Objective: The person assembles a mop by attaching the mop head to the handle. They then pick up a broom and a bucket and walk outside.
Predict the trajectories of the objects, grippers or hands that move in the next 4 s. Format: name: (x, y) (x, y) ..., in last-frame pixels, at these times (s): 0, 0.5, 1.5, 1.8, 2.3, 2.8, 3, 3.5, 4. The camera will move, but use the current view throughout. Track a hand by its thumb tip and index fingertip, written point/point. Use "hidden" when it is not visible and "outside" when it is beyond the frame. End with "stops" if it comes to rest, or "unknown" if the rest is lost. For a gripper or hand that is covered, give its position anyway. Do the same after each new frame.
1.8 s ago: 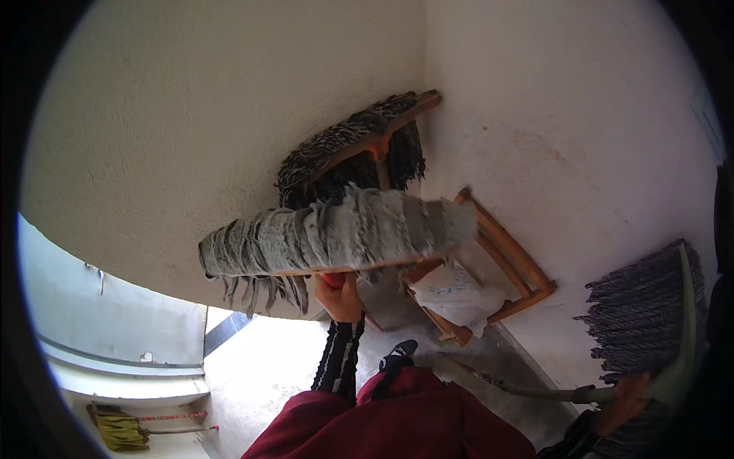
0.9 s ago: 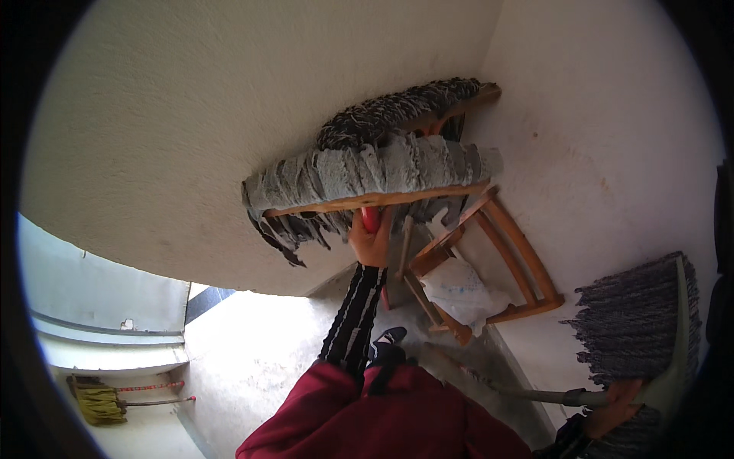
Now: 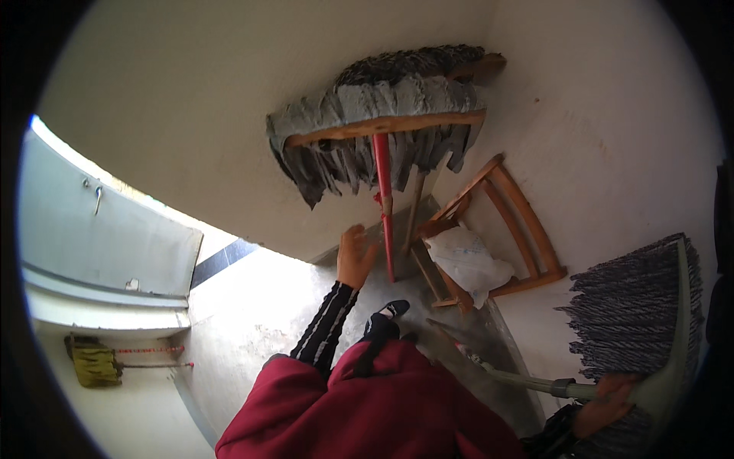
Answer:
purple string mop with green plastic head: (648, 367) (640, 397) (74, 353) (72, 291) (70, 245) (53, 253) (54, 251) (53, 241) (52, 241)
left hand: (373, 248)/(360, 229) (352, 347)/(347, 333) (187, 404)/(171, 380) (165, 369)/(158, 356) (131, 336)/(129, 323) (109, 319)/(114, 312) (106, 314)/(112, 308) (100, 304)/(106, 297) (97, 301)/(104, 297)
right hand: (623, 385)/(620, 380) (613, 415)/(620, 396) (79, 388)/(92, 394) (73, 324)/(82, 330) (76, 266)/(80, 272) (55, 277)/(57, 276) (55, 275)/(57, 272) (54, 267)/(58, 271) (52, 265)/(57, 269)

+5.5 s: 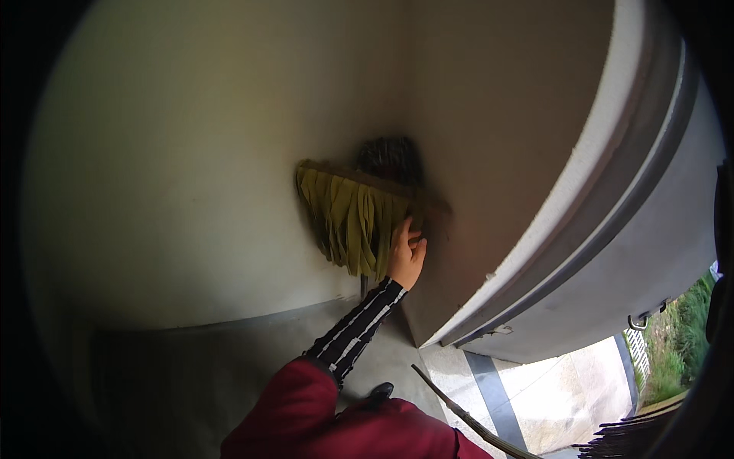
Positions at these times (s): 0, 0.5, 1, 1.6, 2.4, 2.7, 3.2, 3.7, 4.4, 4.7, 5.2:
purple string mop with green plastic head: hidden hidden (620, 435) (625, 433) (624, 437) (625, 431) (616, 438) (612, 428) (603, 411) (598, 403) (603, 406)
yellow rag mop with wooden crossbar: (358, 218) (358, 218) (358, 218) (367, 245) (359, 281) (344, 279) (315, 253) (291, 243) (291, 253) (314, 254) (319, 254)
left hand: (423, 242)/(410, 219) (437, 287)/(437, 289) (349, 152)/(354, 142) (389, 237)/(391, 220) (390, 301)/(397, 260) (368, 285)/(374, 245) (328, 243)/(317, 210) (298, 226)/(289, 192) (294, 234)/(290, 197) (300, 234)/(299, 209) (310, 233)/(306, 206)

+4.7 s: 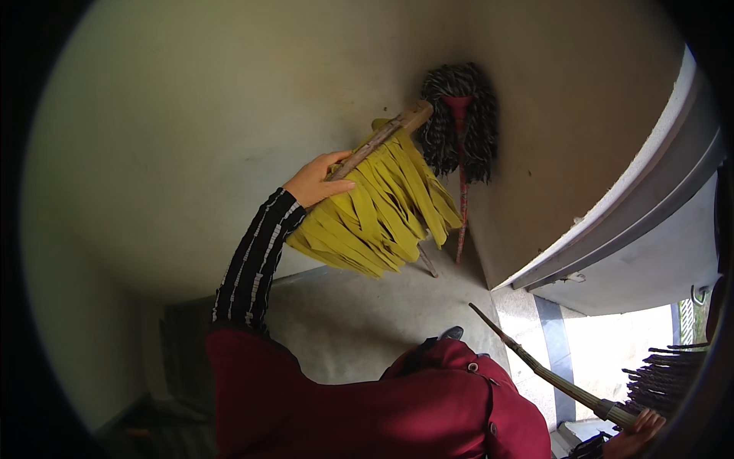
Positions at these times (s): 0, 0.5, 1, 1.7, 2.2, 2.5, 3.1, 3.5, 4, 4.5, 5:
yellow rag mop with wooden crossbar: (373, 201) (374, 197) (378, 191) (380, 197) (372, 185) (373, 187) (392, 195) (396, 203) (398, 207) (400, 213) (435, 260)
left hand: (353, 185)/(348, 154) (365, 183)/(356, 151) (361, 173)/(357, 153) (366, 179)/(368, 162) (353, 169)/(360, 152) (351, 167)/(360, 150) (378, 186)/(384, 169) (389, 202)/(387, 191) (390, 210)/(382, 186) (391, 217)/(371, 170) (405, 269)/(432, 203)

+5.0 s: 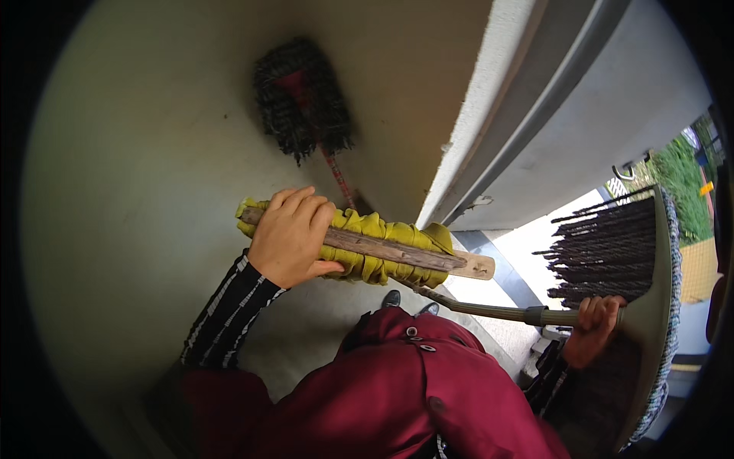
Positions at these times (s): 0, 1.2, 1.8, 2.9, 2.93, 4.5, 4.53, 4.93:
purple string mop with green plastic head: (637, 312) (602, 285) (589, 275) (578, 307) (577, 308) (557, 330) (558, 331) (549, 308)
yellow rag mop with wooden crossbar: (358, 247) (405, 194) (379, 186) (352, 199) (353, 200) (349, 209) (347, 211) (298, 211)
left hand: (339, 265)/(336, 205) (378, 177)/(403, 136) (353, 186)/(374, 135) (330, 173)/(338, 152) (330, 174)/(338, 153) (317, 216)/(330, 170) (313, 218)/(327, 173) (267, 221)/(269, 181)
right hand: (615, 302)/(611, 303) (561, 268)/(571, 264) (543, 262)/(548, 261) (560, 314)/(558, 290) (561, 319)/(558, 291) (548, 381)/(534, 325) (548, 380)/(534, 324) (564, 356)/(546, 308)

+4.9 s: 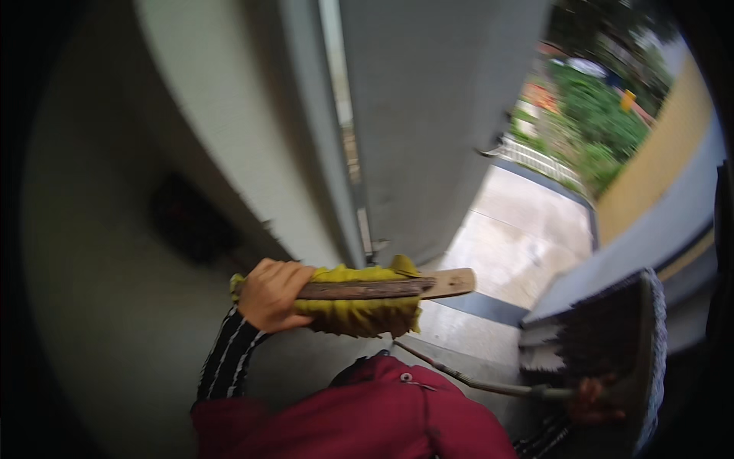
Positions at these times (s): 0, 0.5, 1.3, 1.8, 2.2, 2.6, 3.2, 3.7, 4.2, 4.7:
purple string mop with green plastic head: (614, 373) (604, 300) (586, 343) (606, 365) (622, 370) (623, 383) (623, 396) stops
yellow rag mop with wooden crossbar: (344, 296) (283, 287) (249, 284) (296, 309) stops
left hand: (310, 316)/(312, 270) (262, 301)/(248, 272) (226, 289)/(207, 268) (268, 310)/(263, 299) (510, 347)/(525, 345) (552, 385)/(563, 373) (561, 380)/(568, 369) (566, 377)/(578, 369) (564, 380)/(578, 370) (569, 385)/(585, 372)
right hand: (624, 413)/(612, 374) (628, 344)/(608, 305) (608, 376)/(595, 338) (600, 391)/(590, 355) (611, 390)/(608, 358) (615, 396)/(617, 368) (620, 387)/(623, 374) (628, 384)/(630, 377) (620, 392)/(624, 383) (610, 389)/(615, 381)

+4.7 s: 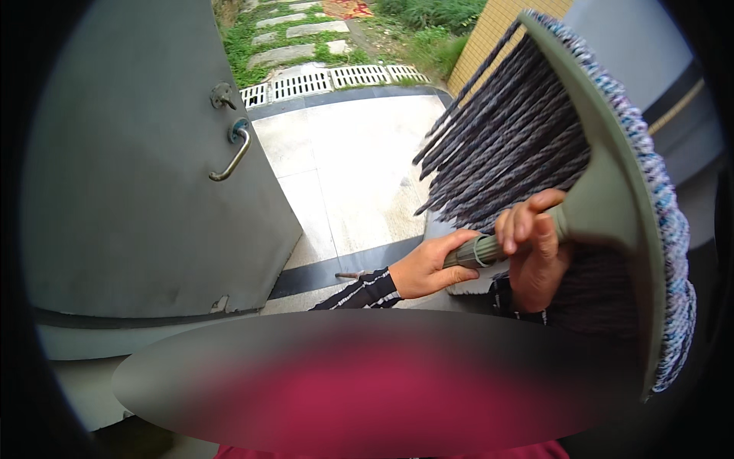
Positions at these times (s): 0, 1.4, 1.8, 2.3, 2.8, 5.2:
purple string mop with green plastic head: (596, 207) (554, 143) (527, 107) (444, 32) (384, 20) hidden
left hand: (474, 278)/(482, 240) (290, 272)/(283, 269) (302, 309)/(299, 310) (332, 266)/(330, 273) (287, 272)/(289, 275) (243, 242)/(241, 244)
right hand: (541, 218)/(538, 199) (566, 151)/(556, 128) (544, 109)/(532, 93) (449, 42)/(442, 33) (373, 30)/(373, 29) unknown

